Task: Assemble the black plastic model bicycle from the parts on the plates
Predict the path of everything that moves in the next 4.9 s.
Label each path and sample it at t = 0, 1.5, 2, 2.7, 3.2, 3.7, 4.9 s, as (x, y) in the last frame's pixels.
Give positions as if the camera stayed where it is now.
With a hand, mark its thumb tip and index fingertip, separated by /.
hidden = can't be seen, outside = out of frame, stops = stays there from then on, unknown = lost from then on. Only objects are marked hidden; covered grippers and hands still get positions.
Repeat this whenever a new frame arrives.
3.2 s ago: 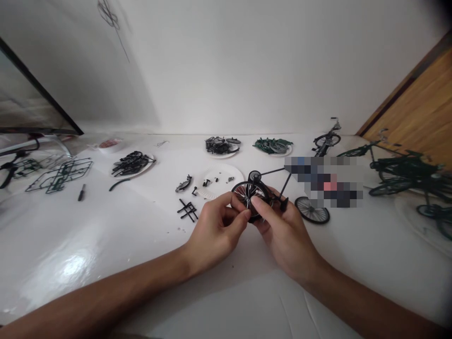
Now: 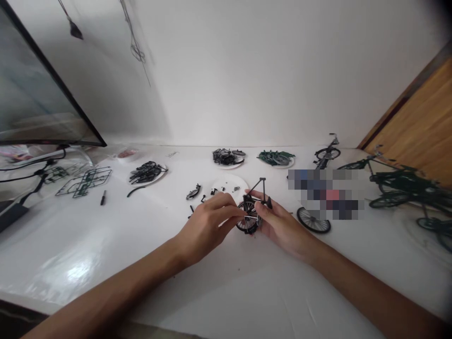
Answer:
left hand: (243, 217)/(248, 218) (243, 219)/(246, 224) (239, 218)/(241, 226) (232, 221)/(231, 235) (238, 223)/(230, 238) (233, 215)/(230, 220) (237, 222)/(234, 227)
right hand: (254, 200)/(246, 191) (252, 202)/(246, 192) (250, 205)/(244, 193) (243, 213)/(241, 193) (246, 211)/(241, 200) (247, 210)/(247, 193) (244, 215)/(249, 191)

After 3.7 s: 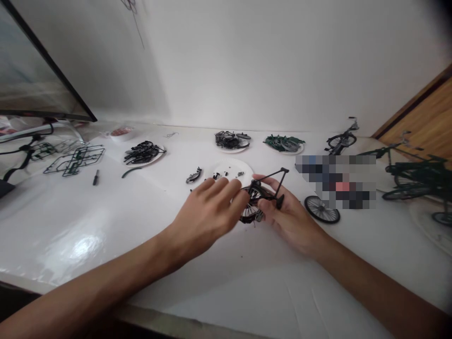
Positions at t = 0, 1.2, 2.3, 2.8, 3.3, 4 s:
left hand: (240, 201)/(235, 207) (245, 210)/(240, 214) (243, 215)/(239, 225) (242, 209)/(246, 208) (266, 212)/(257, 198) (260, 209)/(251, 193)
right hand: (256, 197)/(255, 178) (253, 201)/(257, 176) (254, 206)/(259, 177) (256, 198)/(261, 174) (263, 184)/(261, 178) (268, 180)/(259, 181)

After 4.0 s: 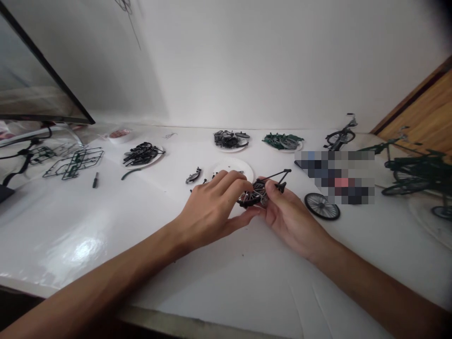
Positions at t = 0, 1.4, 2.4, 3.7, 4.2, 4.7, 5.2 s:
black model bicycle frame with rear wheel: (260, 190) (267, 189) (274, 181) (291, 176) (303, 177) stops
left hand: (260, 208)/(251, 192) (250, 191)/(245, 191) (251, 200)/(250, 194) (284, 184)/(279, 184) (292, 176)/(286, 184) (289, 178)/(287, 183) (286, 179)/(285, 185)
right hand: (268, 179)/(259, 179) (262, 184)/(256, 183) (279, 168)/(268, 176) (294, 165)/(287, 175) (303, 165)/(293, 173) (305, 165)/(293, 173) (307, 165)/(293, 176)

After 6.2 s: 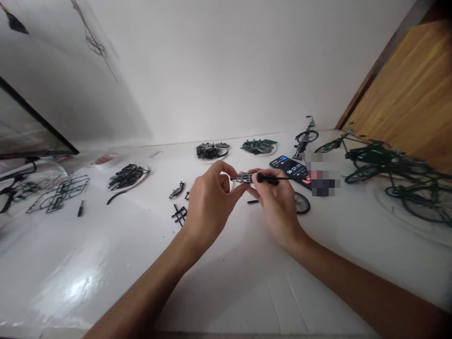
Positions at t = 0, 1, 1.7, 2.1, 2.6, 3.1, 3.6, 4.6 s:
black model bicycle frame with rear wheel: (257, 178) (251, 183) (238, 186) (234, 189) (233, 191) (242, 183) (245, 195) (241, 211)
left hand: (245, 185)/(234, 182) (241, 189)/(229, 187) (228, 185)/(229, 183) (225, 183)/(226, 183) (224, 182)/(225, 178) (229, 180)/(230, 176) (218, 198)/(224, 189) (220, 204)/(230, 196)
right hand: (254, 174)/(262, 174) (249, 179)/(255, 177) (244, 178)/(235, 184) (240, 183)/(235, 189) (241, 182)/(234, 189) (233, 193)/(239, 186) (245, 199)/(240, 188) (240, 184)/(226, 196)

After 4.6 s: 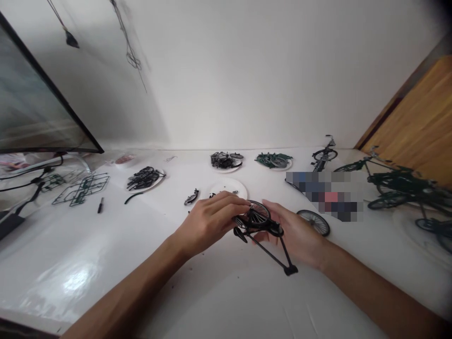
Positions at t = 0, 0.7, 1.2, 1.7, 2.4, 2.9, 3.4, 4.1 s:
black model bicycle frame with rear wheel: (261, 229) (260, 230) (257, 228) (261, 218) (257, 229) (254, 218) (259, 210) (259, 210)
left hand: (240, 218)/(252, 212) (244, 220)/(258, 215) (246, 223)/(257, 217) (233, 215)/(247, 190) (232, 196)/(232, 201) (237, 199)/(233, 197) (254, 207)/(247, 207) (252, 206)/(245, 205)
right hand: (260, 200)/(245, 211) (258, 210)/(248, 210) (259, 210)/(250, 210) (260, 204)/(254, 202) (251, 215)/(244, 213) (254, 206)/(248, 203) (259, 206)/(253, 203) (260, 209)/(253, 206)

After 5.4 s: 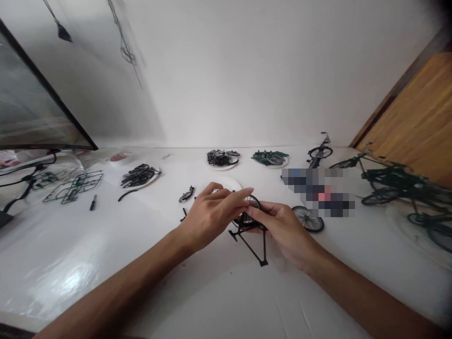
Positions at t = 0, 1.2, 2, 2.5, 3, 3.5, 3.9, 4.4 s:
black model bicycle frame with rear wheel: (249, 224) (248, 224) (250, 225) (252, 217) (261, 203) (253, 206) stops
left hand: (244, 207)/(255, 191) (247, 207)/(245, 184) (247, 208)/(249, 186) (226, 195)/(231, 189) (235, 217)/(236, 223) (240, 203)/(235, 197) (242, 204)/(234, 193) (241, 203)/(232, 190)
right hand: (246, 206)/(240, 206) (247, 208)/(239, 207) (247, 209)/(239, 208) (250, 203)/(245, 202) (261, 190)/(258, 191) (251, 201)/(251, 193) (248, 203)/(248, 197) (251, 205)/(248, 202)

